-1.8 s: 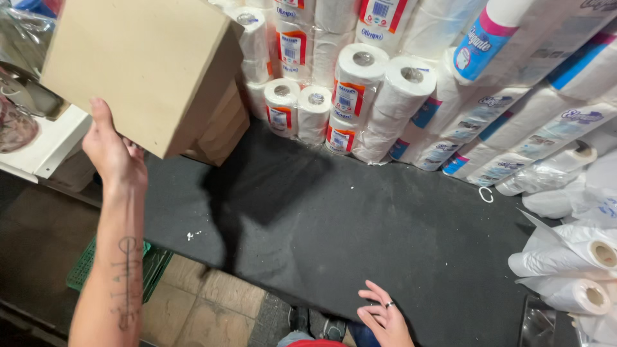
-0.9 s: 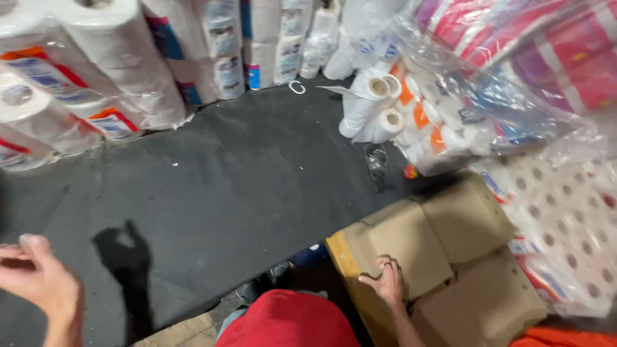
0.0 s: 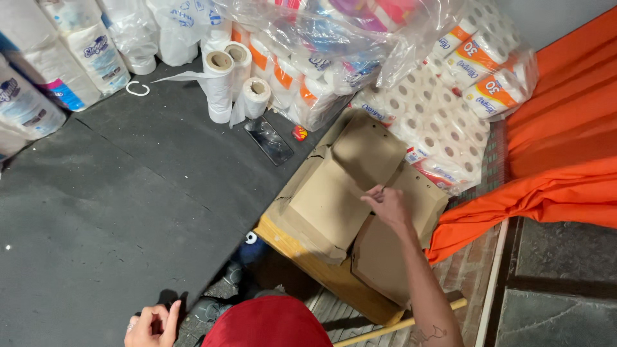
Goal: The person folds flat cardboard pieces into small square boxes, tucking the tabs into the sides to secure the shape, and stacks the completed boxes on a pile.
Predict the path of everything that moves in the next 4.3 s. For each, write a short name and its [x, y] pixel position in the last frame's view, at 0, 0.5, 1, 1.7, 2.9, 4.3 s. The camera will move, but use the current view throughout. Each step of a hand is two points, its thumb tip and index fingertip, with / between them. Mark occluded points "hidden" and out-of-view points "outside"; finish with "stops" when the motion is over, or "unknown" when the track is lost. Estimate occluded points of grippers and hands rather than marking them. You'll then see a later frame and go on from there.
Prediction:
brown cardboard box: [347, 178] [335, 158] [153, 232] [120, 264] [119, 255] [122, 223]
left hand: [176, 303]/[168, 325] [172, 312]/[160, 329] [191, 330]/[165, 318] outside [159, 291]/[152, 284] [115, 337]/[100, 345]
right hand: [362, 200]/[366, 198] [351, 156]/[339, 155] outside/[29, 299] [195, 278]/[187, 277] [169, 283]/[174, 279] [148, 287]/[160, 286]

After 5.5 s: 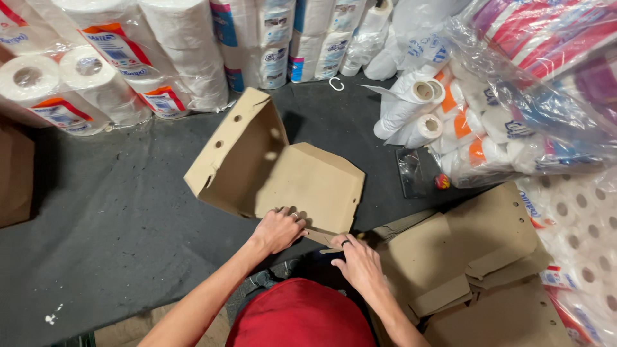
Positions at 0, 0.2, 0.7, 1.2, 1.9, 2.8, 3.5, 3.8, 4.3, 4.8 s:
brown cardboard box: [275, 178] [262, 180] [259, 181] [277, 185] [275, 181] [273, 182] [272, 184] [274, 181] [255, 158] [257, 153]
left hand: [307, 232]/[298, 225] [310, 232]/[300, 227] [304, 236]/[297, 225] [260, 236]/[254, 234] [259, 221]/[257, 226] [260, 225]/[259, 226] [229, 244]/[230, 236] [216, 264]/[215, 265] [291, 241]/[295, 238] [287, 235]/[282, 227]
right hand: [335, 262]/[336, 246] [343, 244]/[345, 238] [333, 237]/[337, 234] [308, 235]/[309, 217] [289, 224]/[294, 212] [286, 223]/[291, 221] [275, 259]/[281, 246] [319, 200]/[328, 197] [301, 166]/[314, 141] [311, 233]/[306, 219]

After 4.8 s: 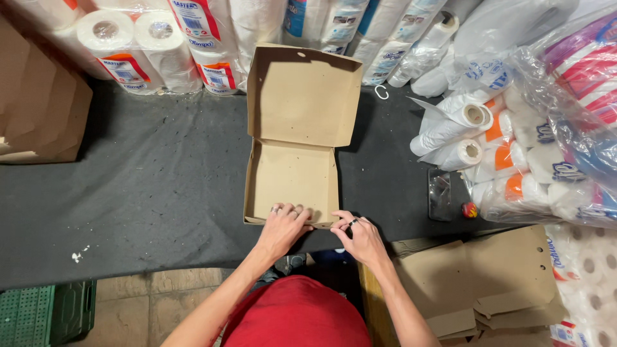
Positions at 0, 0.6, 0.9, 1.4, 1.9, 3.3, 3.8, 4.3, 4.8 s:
brown cardboard box: [297, 143] [295, 143] [296, 142] [294, 144] [295, 146] outside outside hidden hidden
brown cardboard box: [472, 275] [472, 275] [472, 275] [472, 275] [472, 275] [472, 275] [472, 275] [472, 275] [501, 289]
left hand: [308, 228]/[305, 219] [243, 229]/[244, 222] [253, 225]/[252, 224] [251, 228]/[250, 224] [252, 225]/[251, 217] outside outside [127, 172]/[123, 174] [308, 253]/[303, 257]
right hand: [334, 231]/[332, 216] [324, 230]/[322, 215] [325, 230]/[322, 214] [325, 215]/[327, 196] [341, 177]/[343, 160] [290, 243]/[290, 211] unknown

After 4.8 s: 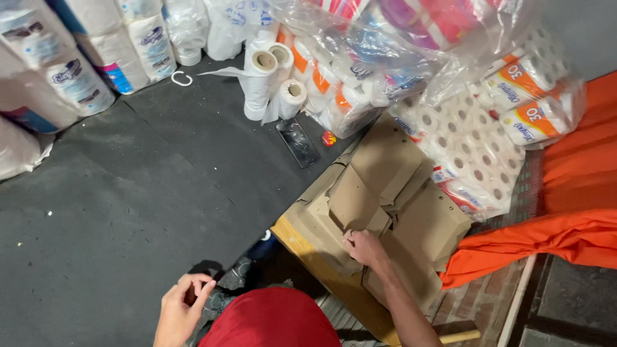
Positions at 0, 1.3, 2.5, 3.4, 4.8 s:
brown cardboard box: [376, 188] [138, 243] [132, 240] [139, 218] [117, 232]
left hand: [209, 286]/[206, 293] [127, 323]/[120, 330] [175, 270]/[170, 273] [110, 335]/[111, 316] [96, 334]/[76, 341]
right hand: [348, 240]/[356, 250] [154, 342]/[116, 324] [189, 266]/[193, 263] [183, 273]/[165, 271] [134, 296]/[123, 303]

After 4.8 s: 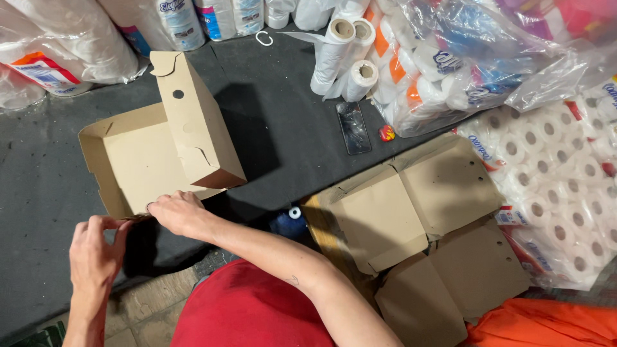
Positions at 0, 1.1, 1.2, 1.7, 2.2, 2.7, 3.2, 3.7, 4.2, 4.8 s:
brown cardboard box: [169, 149] [183, 151] [187, 149] [170, 136] [164, 138] [176, 139] [179, 141] [165, 141] [164, 140] [149, 118]
left hand: [129, 229]/[113, 227] [102, 216]/[136, 198] [134, 214]/[153, 200] [217, 194]/[208, 189] [217, 194]/[209, 186] [170, 199]/[169, 187] [159, 199]/[162, 199] [153, 200]/[154, 195] [113, 224]/[115, 212] [195, 229]/[208, 206]
right hand: [166, 211]/[157, 214] [235, 204]/[238, 210] [247, 175]/[253, 184] [255, 215]/[252, 194] [245, 195]/[255, 192] [278, 181]/[276, 167] [196, 189]/[203, 184] [176, 190]/[182, 189] [152, 242]/[166, 223] [198, 145]/[214, 119]

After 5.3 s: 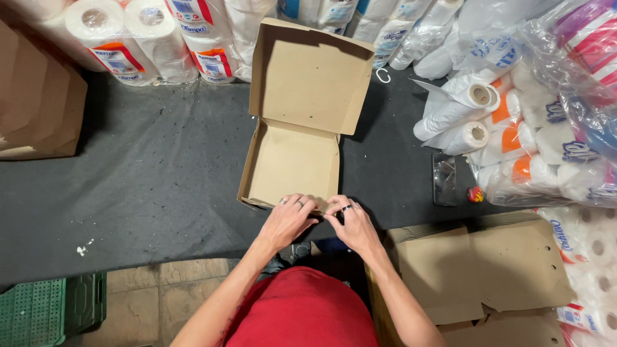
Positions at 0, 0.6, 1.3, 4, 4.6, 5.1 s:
brown cardboard box: [475, 268] [475, 268] [475, 268] [475, 268] [485, 270] [448, 210]
left hand: [316, 221]/[312, 208] [234, 203]/[239, 199] [245, 209]/[252, 203] outside [321, 244]/[320, 246] [347, 279]/[350, 234]
right hand: [328, 216]/[329, 204] [317, 214]/[320, 202] [326, 182]/[328, 163] unknown

